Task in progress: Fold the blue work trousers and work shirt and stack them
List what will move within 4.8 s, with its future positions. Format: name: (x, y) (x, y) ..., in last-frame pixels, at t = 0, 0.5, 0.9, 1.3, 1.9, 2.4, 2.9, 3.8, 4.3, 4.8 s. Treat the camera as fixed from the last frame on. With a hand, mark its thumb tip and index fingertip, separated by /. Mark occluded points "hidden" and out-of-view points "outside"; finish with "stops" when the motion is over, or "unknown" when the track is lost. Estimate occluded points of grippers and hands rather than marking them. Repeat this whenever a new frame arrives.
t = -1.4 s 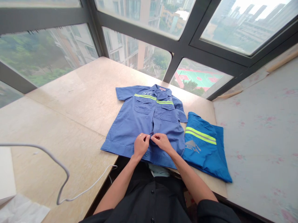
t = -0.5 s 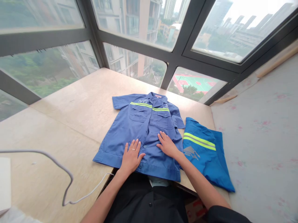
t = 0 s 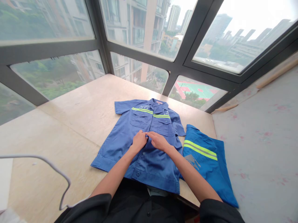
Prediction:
left hand: (147, 137)/(146, 135) (147, 138)/(148, 138) (146, 137)/(148, 137) (149, 135)/(149, 137) (148, 135)/(149, 136) (150, 139)/(149, 136) (146, 138)/(150, 137) (146, 137)/(147, 136) (142, 146)/(140, 137) (148, 126)/(149, 126)
right hand: (154, 140)/(146, 134) (153, 142)/(148, 139) (153, 141)/(150, 141) (151, 136)/(148, 137) (151, 137)/(146, 135) (151, 137)/(147, 136) (151, 137)/(149, 137) (150, 139)/(150, 140) (159, 141)/(161, 132) (154, 129)/(148, 124)

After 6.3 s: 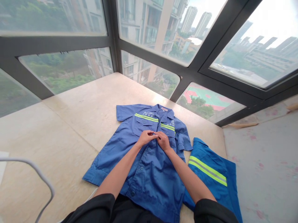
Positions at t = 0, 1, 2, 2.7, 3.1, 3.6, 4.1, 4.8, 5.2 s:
violet-blue short-sleeved work shirt: (147, 151) (146, 152) (148, 150) (149, 144) (149, 143) (149, 143) (149, 145) stops
left hand: (157, 136)/(156, 134) (151, 135)/(155, 136) (153, 133)/(155, 128) (156, 124)/(157, 122) (154, 119)/(155, 118) (156, 119)/(157, 120) (157, 121)/(157, 123) stops
right hand: (156, 135)/(152, 133) (156, 134)/(155, 132) (162, 131)/(159, 127) (160, 126)/(158, 124) (161, 123)/(156, 121) (161, 121)/(158, 120) (161, 123)/(158, 122) stops

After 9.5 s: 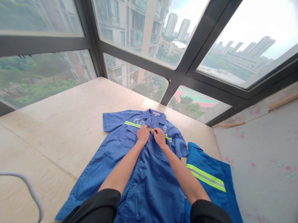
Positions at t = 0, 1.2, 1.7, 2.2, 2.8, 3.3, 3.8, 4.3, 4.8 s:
violet-blue short-sleeved work shirt: (142, 159) (138, 153) (140, 151) (146, 154) (142, 151) stops
left hand: (150, 129)/(148, 129) (144, 136)/(146, 125) (169, 130)/(169, 123) (168, 127)/(166, 128) (175, 131)/(176, 124) (169, 123)/(168, 118) (115, 115)/(112, 113) (134, 117)/(133, 119) (134, 129)/(131, 120)
right hand: (153, 130)/(152, 132) (188, 128)/(187, 131) (190, 133)/(190, 132) (168, 131)/(167, 123) (165, 143)/(167, 134) (168, 149)/(172, 142) (131, 130)/(131, 124) (145, 123)/(144, 118) (128, 118)/(130, 113)

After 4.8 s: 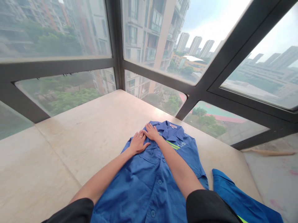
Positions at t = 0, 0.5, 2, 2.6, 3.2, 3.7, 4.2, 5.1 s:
violet-blue short-sleeved work shirt: (157, 172) (159, 174) (162, 187) (176, 212) outside (164, 171) (159, 173) (159, 169)
left hand: (150, 144)/(147, 133) (149, 142)/(144, 132) outside outside (125, 183)/(130, 172) (148, 131)/(148, 132) (163, 154)/(162, 143) (157, 179)/(152, 163)
right hand: (143, 131)/(145, 125) (152, 138)/(153, 129) outside outside outside (201, 147)/(203, 153) (168, 161)/(168, 151) (169, 210)/(173, 186)

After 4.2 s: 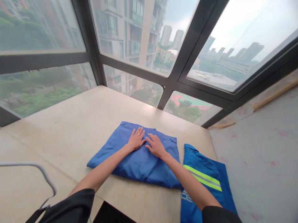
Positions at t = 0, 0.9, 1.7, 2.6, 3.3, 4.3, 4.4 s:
violet-blue short-sleeved work shirt: (142, 155) (141, 151) (133, 159) (144, 163) (160, 154) (166, 156) (166, 156)
left hand: (145, 140)/(144, 131) (139, 159)/(135, 148) (78, 175)/(70, 174) (132, 179)/(138, 161) (177, 180)/(179, 165) (157, 177)/(155, 166) (150, 173)/(143, 161)
right hand: (149, 144)/(148, 137) (150, 180)/(153, 162) (154, 173)/(157, 157) (129, 134)/(133, 129) (168, 136)/(168, 133) (180, 149)/(184, 141) (175, 153)/(178, 143)

